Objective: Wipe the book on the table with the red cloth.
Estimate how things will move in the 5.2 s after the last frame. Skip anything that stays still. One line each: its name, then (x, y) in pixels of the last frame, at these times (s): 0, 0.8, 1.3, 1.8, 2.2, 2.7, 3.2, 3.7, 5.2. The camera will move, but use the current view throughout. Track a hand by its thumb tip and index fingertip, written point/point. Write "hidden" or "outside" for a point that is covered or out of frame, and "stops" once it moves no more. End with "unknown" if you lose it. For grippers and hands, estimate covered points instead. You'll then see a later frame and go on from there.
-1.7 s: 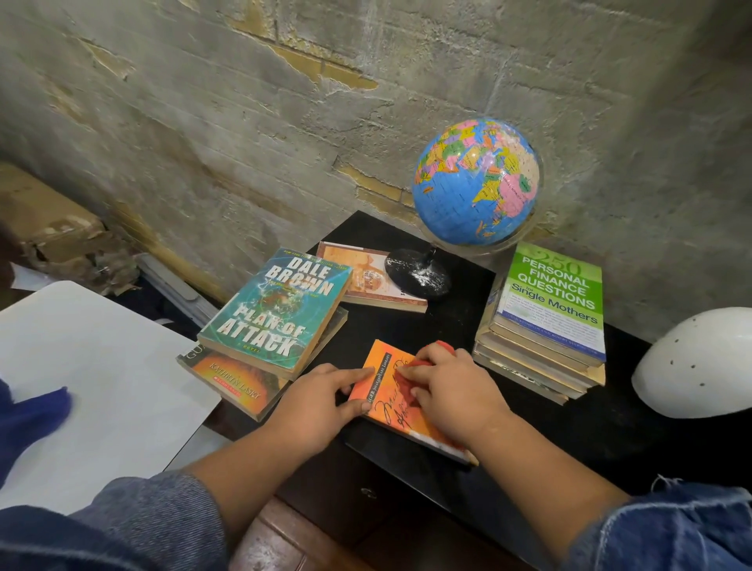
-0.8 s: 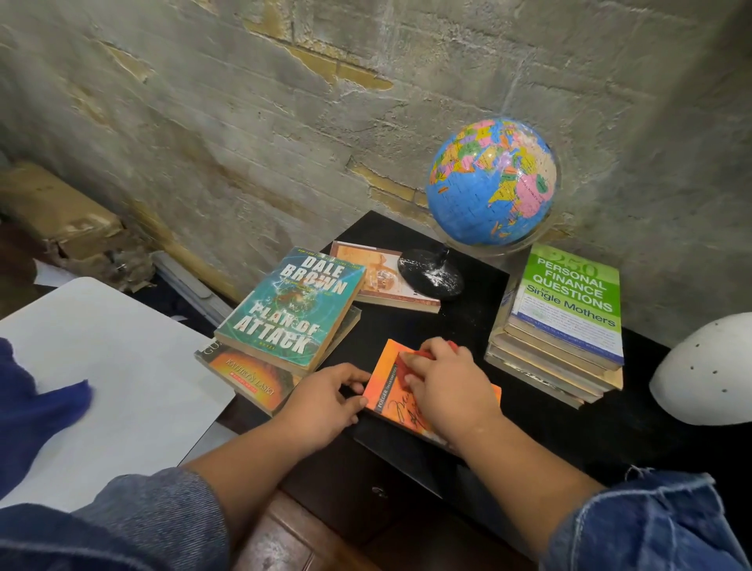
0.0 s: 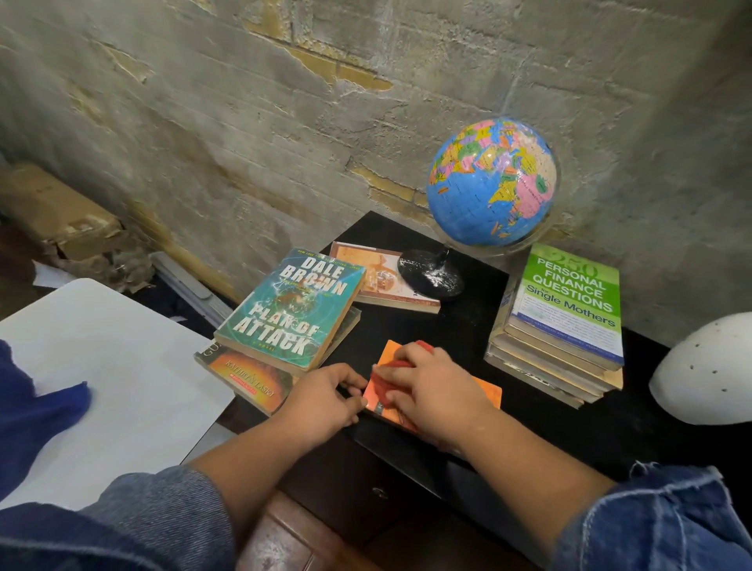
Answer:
orange Much Ado About Nothing book: (425, 394) (433, 400) (437, 397) (474, 361) (557, 291) (571, 299) (567, 295) stops
red cloth: (397, 377) (493, 418) (478, 423) (569, 463) (587, 429) (608, 407) (598, 411) (550, 424) (485, 441)
teal Plan of Attack book: (294, 308) (294, 308) (294, 308) (294, 308) (294, 308) (294, 308) (294, 308) (294, 308) (366, 355)
left hand: (364, 398)/(368, 388) (363, 398)/(367, 387) (395, 400)/(371, 385) (444, 319)/(456, 297) (533, 277)/(509, 224) (527, 332)/(542, 293) (520, 337)/(514, 288) (394, 303)/(402, 282) (313, 392)/(318, 370)
right hand: (386, 386)/(373, 358) (480, 423)/(466, 393) (469, 422)/(458, 397) (529, 423)/(521, 350) (580, 357)/(563, 346) (589, 345)/(589, 308) (579, 342)/(591, 304) (521, 372)/(519, 354) (455, 408)/(441, 392)

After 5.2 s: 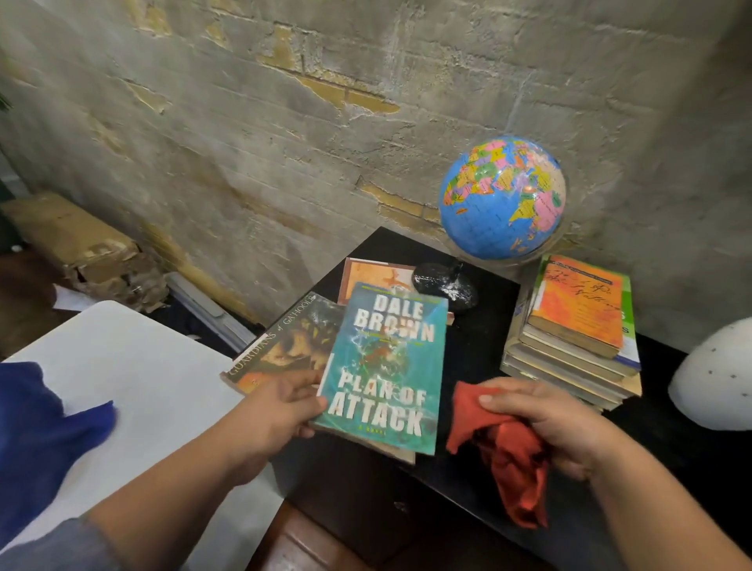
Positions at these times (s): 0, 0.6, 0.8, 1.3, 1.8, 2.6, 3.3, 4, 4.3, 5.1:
red cloth: (508, 450) (556, 452) (521, 413) (484, 386) (471, 373) (450, 354) (449, 377) (459, 404) (456, 417) (446, 411)
teal Plan of Attack book: (385, 367) (434, 425) stops
left hand: (337, 404)/(340, 384) (371, 422)/(385, 388) (370, 425)/(384, 383) stops
right hand: (477, 417)/(461, 402) (532, 394)/(528, 380) (512, 380)/(511, 361) (481, 380)/(472, 366) (467, 363)/(459, 348) (455, 355)/(440, 334) (446, 373)/(430, 364) (456, 401)/(447, 379) (449, 407)/(440, 388) (442, 407)/(428, 392)

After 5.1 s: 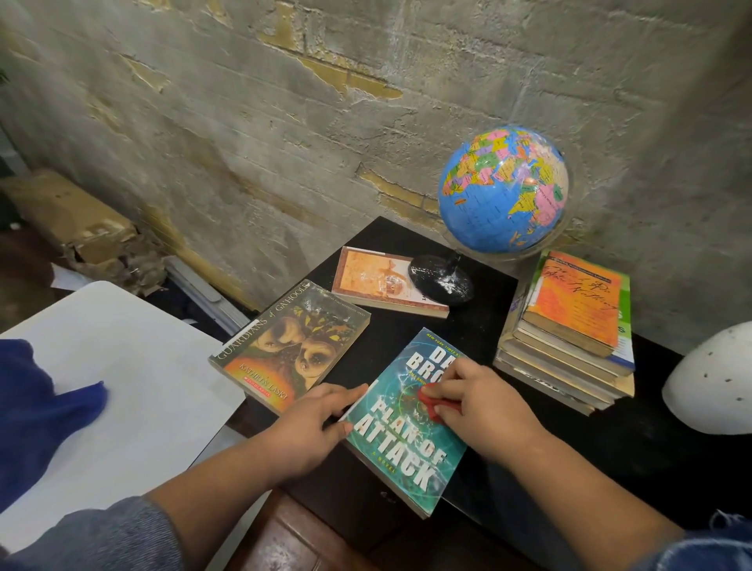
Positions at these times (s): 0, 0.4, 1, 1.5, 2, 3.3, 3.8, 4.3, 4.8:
red cloth: (436, 404) (449, 407) (458, 403) (430, 392) (411, 376) (426, 367) (436, 413) (443, 438) (487, 450)
right hand: (432, 400)/(418, 384) (439, 402)/(431, 389) (451, 397)/(440, 383) (426, 391)/(414, 372) (413, 380)/(398, 363) (422, 390)/(398, 385) (432, 425)/(407, 408) (429, 443)/(419, 408) (465, 399)/(451, 390)

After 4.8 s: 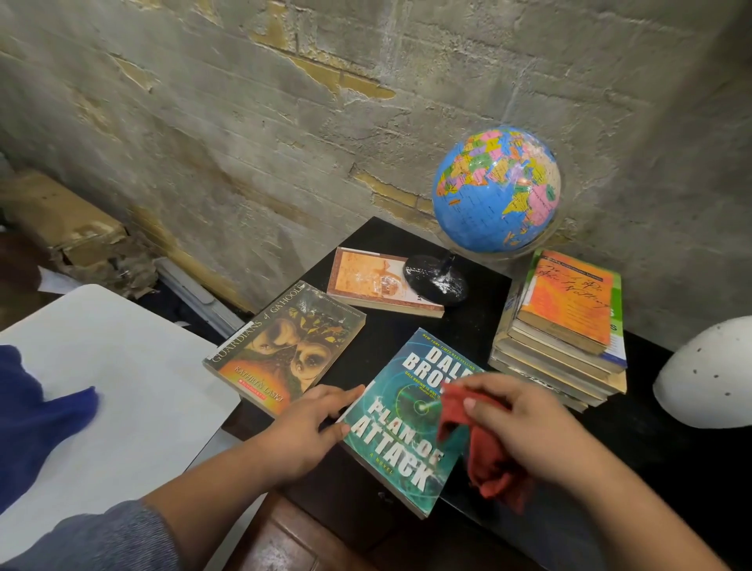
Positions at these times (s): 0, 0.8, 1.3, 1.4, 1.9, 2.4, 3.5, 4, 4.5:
red cloth: (484, 450) (424, 441) (428, 463) (445, 438) (414, 455) (454, 392) (401, 421) (416, 398) (396, 424)
right hand: (461, 399)/(448, 390) (415, 436)/(398, 405) (414, 479)/(405, 453) (426, 448)/(419, 427) (401, 467)/(389, 439) (441, 397)/(434, 380) (388, 432)/(379, 400) (403, 405)/(396, 379) (383, 438)/(374, 406)

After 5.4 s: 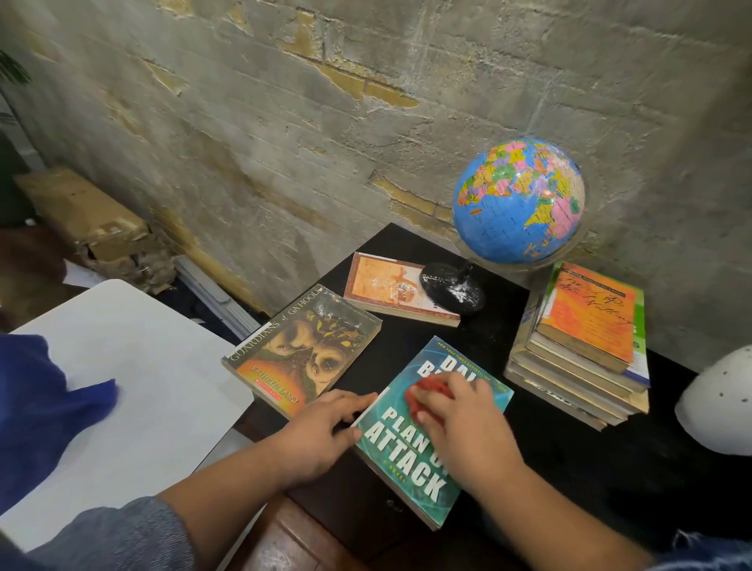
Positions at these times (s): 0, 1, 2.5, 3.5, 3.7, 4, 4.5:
red cloth: (427, 396) (425, 430) (539, 559) (704, 440) (689, 433) (698, 449) (661, 420)
teal Plan of Attack book: (430, 426) (429, 426) (481, 414) (636, 295) (636, 295) (636, 304) (627, 298)
left hand: (364, 424)/(382, 385) (364, 423)/(382, 385) (413, 436)/(412, 414) (566, 303)/(562, 295) (574, 300)/(577, 296) (566, 306)/(562, 299) (561, 352)/(566, 296)
right hand: (417, 404)/(409, 376) (413, 453)/(400, 421) (506, 499)/(488, 470) (675, 347)/(674, 317) (667, 347)/(669, 315) (672, 356)/(670, 321) (658, 336)/(652, 318)

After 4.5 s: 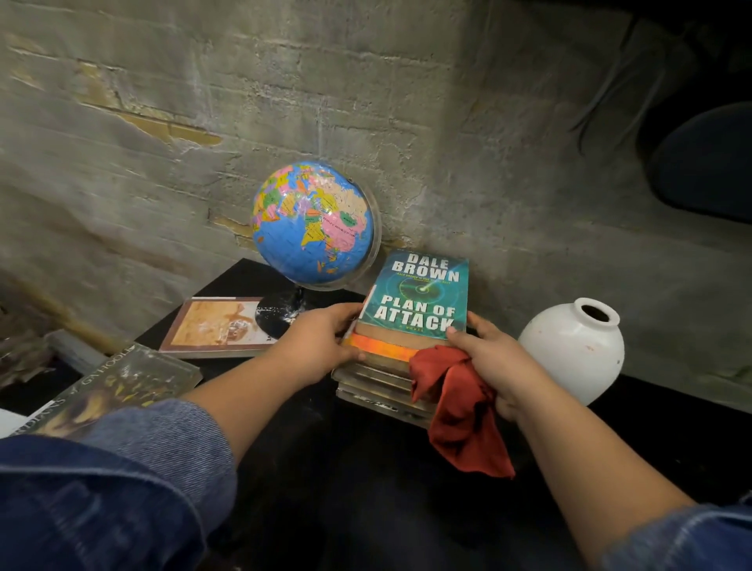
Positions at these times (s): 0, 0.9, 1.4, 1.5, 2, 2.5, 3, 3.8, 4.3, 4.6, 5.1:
red cloth: (459, 409) (449, 417) (451, 423) (452, 423) (429, 458) (288, 508) (237, 525) (250, 442) (218, 445) (217, 437) (223, 415)
Guardians of Ga'Hoole owl book: (112, 394) (112, 394) (112, 394) (112, 394) (112, 394) (113, 420) (141, 446) (201, 460) stops
left hand: (362, 363)/(366, 306) (357, 335)/(360, 304) (355, 347)/(361, 309) (354, 347)/(361, 308) (254, 365)/(253, 336) outside (8, 491)/(19, 466) (106, 482)/(111, 424) stops
right hand: (438, 328)/(449, 309) (425, 340)/(446, 313) (430, 346)/(448, 318) (431, 347)/(447, 319) (412, 366)/(418, 360) (261, 418)/(265, 425) (216, 428)/(220, 436) (245, 438)/(249, 406) (219, 442)/(220, 418) (217, 435)/(218, 412) (223, 417)/(221, 394)

